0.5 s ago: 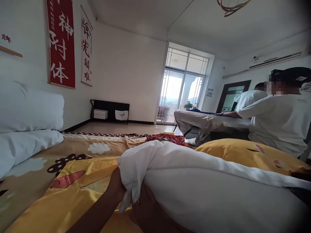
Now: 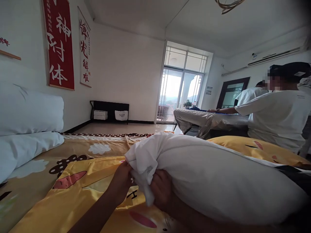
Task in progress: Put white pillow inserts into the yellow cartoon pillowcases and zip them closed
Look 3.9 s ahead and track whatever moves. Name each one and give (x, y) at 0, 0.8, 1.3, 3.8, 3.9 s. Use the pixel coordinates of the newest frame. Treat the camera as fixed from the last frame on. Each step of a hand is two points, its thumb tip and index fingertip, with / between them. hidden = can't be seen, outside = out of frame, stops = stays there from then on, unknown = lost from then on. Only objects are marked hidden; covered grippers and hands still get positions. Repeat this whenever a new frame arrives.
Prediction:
white pillow insert with navy stripe: (219, 180) (218, 179) (194, 176) (162, 175) (162, 173)
yellow cartoon pillowcase: (83, 197) (83, 197) (83, 197) (73, 222) (78, 220)
right hand: (151, 183)/(146, 186) (163, 186)/(161, 188) (139, 211)/(144, 185) (105, 177)/(104, 171) (106, 176)/(105, 172)

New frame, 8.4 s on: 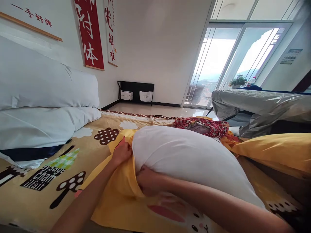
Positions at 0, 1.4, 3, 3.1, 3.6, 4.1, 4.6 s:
white pillow insert with navy stripe: (192, 165) (198, 172) hidden (192, 179) (200, 176) (206, 163) (206, 168)
yellow cartoon pillowcase: (124, 194) (110, 168) (111, 170) (110, 166) (114, 176) (135, 186) (138, 182)
left hand: (130, 147)/(129, 149) (139, 134)/(138, 132) (151, 137)/(151, 137) (145, 142)/(147, 139) (136, 143)/(139, 142) (136, 156)/(138, 154) (151, 156)/(150, 154)
right hand: (141, 188)/(139, 189) (137, 166)/(133, 162) unknown

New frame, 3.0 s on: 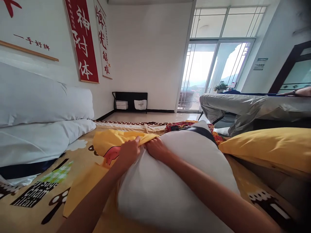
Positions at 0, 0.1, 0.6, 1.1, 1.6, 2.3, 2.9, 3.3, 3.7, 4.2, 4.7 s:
white pillow insert with navy stripe: hidden (177, 178) (182, 174) (188, 161) (188, 166) (179, 151) (173, 139) (176, 149) (176, 156) (175, 166) (177, 169)
yellow cartoon pillowcase: (102, 175) (102, 172) (106, 182) (126, 190) (128, 185) (135, 185) (125, 175) (125, 170) (124, 167) (117, 165) (106, 159)
left hand: (139, 142)/(140, 142) (134, 147)/(137, 145) (127, 149)/(130, 148) (127, 161)/(129, 159) (140, 160)/(140, 158) (143, 160)/(135, 164) (166, 189)/(158, 183) (160, 189)/(156, 189) (160, 179)/(162, 175) (149, 197)/(148, 198) (137, 147)/(140, 140)

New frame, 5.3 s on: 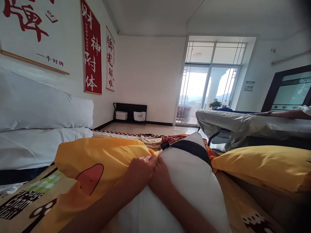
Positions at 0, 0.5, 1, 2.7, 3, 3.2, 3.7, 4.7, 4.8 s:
white pillow insert with navy stripe: (175, 191) (165, 193) (174, 191) (208, 186) (210, 185) (209, 188) (209, 188) (216, 208) (219, 209)
yellow cartoon pillowcase: (100, 175) (95, 176) (96, 178) (146, 170) (146, 171) (150, 166) (153, 179) (174, 183) (180, 173)
left hand: (148, 163)/(152, 161) (143, 162)/(144, 164) (151, 166)/(151, 165) unknown
right hand: (142, 166)/(141, 168) (154, 170)/(157, 159) (166, 151)/(163, 139) (153, 151)/(149, 135) (150, 144)/(154, 150) (164, 132)/(169, 139) (156, 157)/(163, 164) (208, 133)/(208, 141) (212, 132)/(210, 141)

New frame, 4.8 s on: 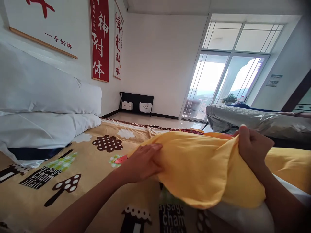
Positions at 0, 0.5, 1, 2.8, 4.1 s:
white pillow insert with navy stripe: (248, 210) (261, 203) (253, 202) (266, 223) (228, 184)
yellow cartoon pillowcase: (199, 168) (200, 173) (197, 173) (192, 165) (155, 147)
left hand: (162, 171)/(165, 148) (170, 163)/(168, 163) (170, 165)/(155, 164) (140, 134)/(139, 141) (137, 131)/(133, 133)
right hand: (240, 129)/(235, 138) (225, 133)/(223, 141) (202, 138)/(199, 141) unknown

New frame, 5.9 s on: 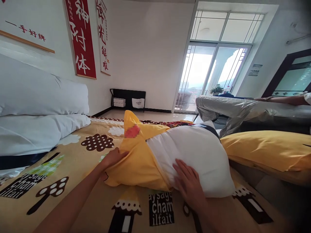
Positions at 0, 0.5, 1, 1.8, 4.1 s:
yellow cartoon pillowcase: (136, 155) (139, 152) (132, 156) (134, 171) (125, 190)
left hand: (128, 152)/(121, 153) (125, 139)/(126, 140) (111, 130)/(117, 135) (107, 157)/(98, 157) (109, 158)/(110, 162)
right hand: (178, 178)/(173, 167) (166, 176)/(171, 178) (175, 185)/(175, 183) (176, 165)/(180, 167) (176, 187)/(177, 190)

